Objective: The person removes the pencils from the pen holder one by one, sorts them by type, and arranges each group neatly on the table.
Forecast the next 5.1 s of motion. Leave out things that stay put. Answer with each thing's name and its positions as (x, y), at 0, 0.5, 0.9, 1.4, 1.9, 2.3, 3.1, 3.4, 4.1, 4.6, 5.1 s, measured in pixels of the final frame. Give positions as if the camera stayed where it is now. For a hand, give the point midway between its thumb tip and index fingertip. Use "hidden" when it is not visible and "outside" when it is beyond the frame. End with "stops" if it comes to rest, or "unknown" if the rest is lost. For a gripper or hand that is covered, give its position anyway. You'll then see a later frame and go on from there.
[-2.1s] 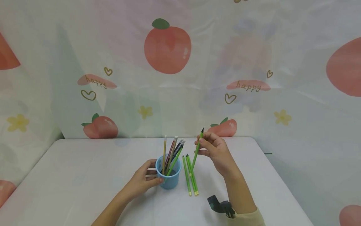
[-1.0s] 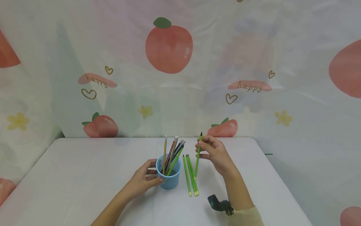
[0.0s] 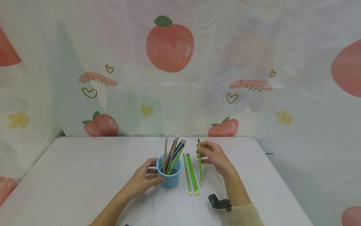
green pencil: (200, 162) (200, 167) (199, 170) (197, 175) stops
green pencil: (176, 159) (176, 159) (176, 159) (176, 159) (176, 159) (176, 159) (178, 161) (179, 160) (184, 155) (192, 150) (200, 146)
right hand: (204, 147) (203, 151) (202, 155) (202, 156) (197, 153) (190, 153) (188, 154) (190, 152) (198, 146) (204, 142) (210, 139)

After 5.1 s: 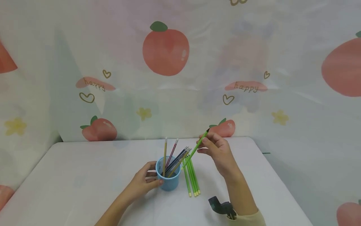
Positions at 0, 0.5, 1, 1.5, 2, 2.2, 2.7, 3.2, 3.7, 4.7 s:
green pencil: (196, 148) (203, 154) (204, 158) (202, 166) (202, 181) stops
left hand: (169, 170) (169, 171) (169, 171) (169, 170) (169, 171) (169, 170) (169, 171) (167, 168) (168, 155) (169, 154)
right hand: (208, 140) (210, 140) (208, 145) (205, 151) (202, 158) (201, 159) (194, 158) (182, 167) stops

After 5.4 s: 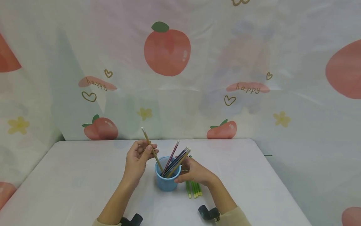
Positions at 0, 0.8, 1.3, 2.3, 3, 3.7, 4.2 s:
yellow striped pencil: (153, 150) (137, 145) (138, 151) (138, 167) (138, 173) (137, 174) (137, 178)
left hand: (158, 144) (144, 139) (146, 143) (149, 156) (148, 163) stops

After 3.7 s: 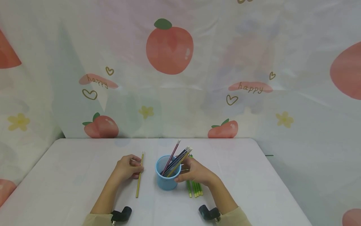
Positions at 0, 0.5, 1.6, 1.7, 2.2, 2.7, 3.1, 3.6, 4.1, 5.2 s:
red striped pencil: (171, 158) (171, 158) (171, 158) (172, 155) (166, 154) (161, 153) (155, 150) (150, 149) (148, 148) (140, 153)
left hand: (149, 165) (148, 163) (178, 162) (179, 163) (176, 158) (171, 153) (164, 149) (156, 145) (152, 139) (146, 141)

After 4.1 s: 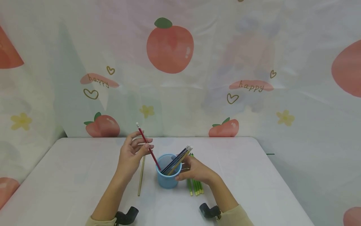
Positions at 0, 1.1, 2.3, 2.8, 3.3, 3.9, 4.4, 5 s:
red striped pencil: (149, 147) (141, 151) (137, 162) (137, 167) (138, 170) (140, 185) stops
left hand: (153, 138) (147, 140) (145, 150) (145, 155) (146, 160) (146, 160) (150, 153) (181, 165)

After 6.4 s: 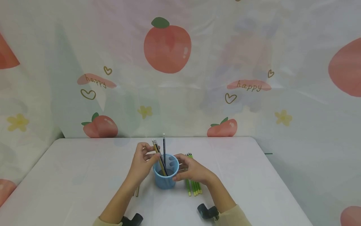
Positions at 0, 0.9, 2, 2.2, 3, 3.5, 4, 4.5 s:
yellow pencil: (160, 159) (157, 158) (150, 154) (148, 153) (140, 148) (135, 148) (132, 149) (129, 150)
left hand: (164, 151) (161, 148) (153, 143) (151, 141) (143, 137) (138, 136) (136, 135) (134, 136)

